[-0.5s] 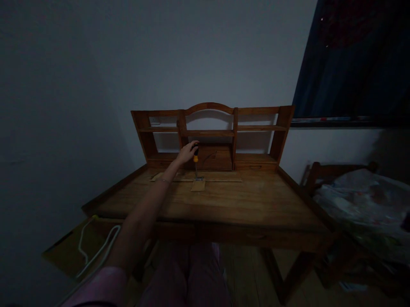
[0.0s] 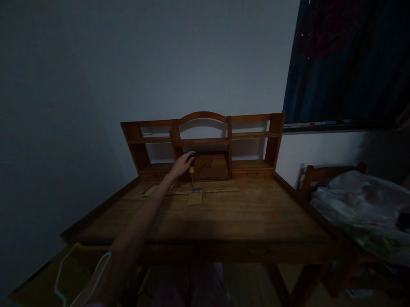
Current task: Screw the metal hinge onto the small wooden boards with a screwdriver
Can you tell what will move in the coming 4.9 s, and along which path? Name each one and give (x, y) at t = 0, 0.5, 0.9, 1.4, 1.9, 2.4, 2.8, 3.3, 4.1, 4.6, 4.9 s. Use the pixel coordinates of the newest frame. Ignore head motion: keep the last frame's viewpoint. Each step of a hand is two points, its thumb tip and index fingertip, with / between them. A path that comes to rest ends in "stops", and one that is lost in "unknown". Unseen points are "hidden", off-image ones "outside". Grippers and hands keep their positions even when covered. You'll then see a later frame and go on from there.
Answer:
left hand: (194, 159)/(196, 153) (192, 163)/(192, 151) (190, 165)/(190, 154) (191, 178)/(193, 176) (192, 185)/(195, 183) (194, 188)/(196, 186) (194, 189)/(196, 187) (193, 186)/(196, 187) (195, 187)/(194, 188) (192, 182)/(194, 188) (190, 180)/(194, 188)

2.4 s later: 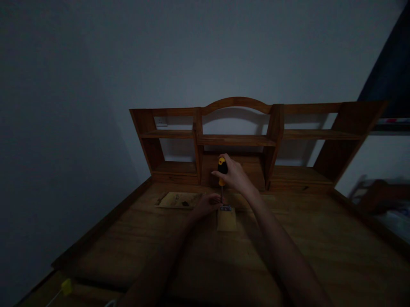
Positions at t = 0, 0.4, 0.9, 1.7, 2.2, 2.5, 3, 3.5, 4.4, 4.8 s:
left hand: (224, 205)/(225, 201) (224, 207)/(225, 202) (223, 202)/(225, 202) (223, 203)/(222, 202) (221, 196)/(222, 203) (219, 193)/(223, 203) (223, 200)/(223, 203) stops

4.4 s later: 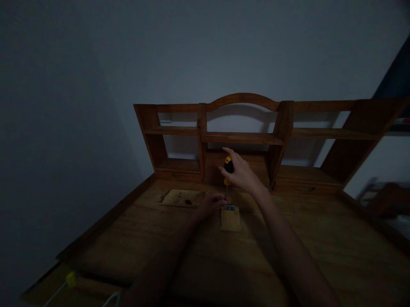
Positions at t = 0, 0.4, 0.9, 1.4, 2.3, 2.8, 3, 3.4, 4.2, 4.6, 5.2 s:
left hand: (227, 202)/(228, 202) (228, 202)/(226, 201) (228, 202)/(226, 201) (227, 200)/(228, 202) (227, 200)/(228, 201) (227, 201)/(228, 201) (227, 201)/(228, 201) (227, 201)/(227, 201) (228, 201)/(228, 202) (221, 193)/(224, 198) (224, 203)/(226, 201)

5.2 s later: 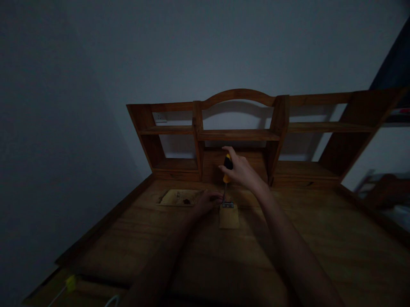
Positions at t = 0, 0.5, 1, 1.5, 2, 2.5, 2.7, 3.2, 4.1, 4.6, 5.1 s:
yellow and black screwdriver: (227, 176) (225, 176) (224, 174) (225, 175) (242, 158) (267, 148) (274, 148) (289, 148) (275, 170) stops
right hand: (223, 167)/(223, 149) (224, 168)/(221, 149) (221, 166)/(223, 153) (221, 168)/(221, 155) (242, 153)/(244, 136) (269, 142)/(278, 120) (277, 140)/(287, 118) (291, 139)/(301, 119) (269, 161)/(268, 150) stops

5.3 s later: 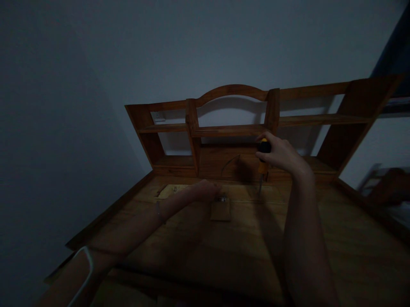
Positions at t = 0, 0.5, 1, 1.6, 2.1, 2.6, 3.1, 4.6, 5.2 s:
yellow and black screwdriver: (263, 164) (263, 165) (263, 163) (263, 163) (264, 163) (262, 164) (241, 158) (222, 171) (222, 171)
left hand: (218, 197)/(218, 193) (216, 197)/(216, 196) (219, 196)/(218, 196) (218, 188)/(213, 190) unknown
right hand: (258, 154)/(258, 143) (257, 154)/(257, 143) (257, 154)/(257, 143) (258, 153)/(258, 143) (258, 153)/(258, 142) (257, 154)/(257, 143) (239, 154)/(237, 139) (215, 164)/(217, 155) (218, 163)/(216, 151)

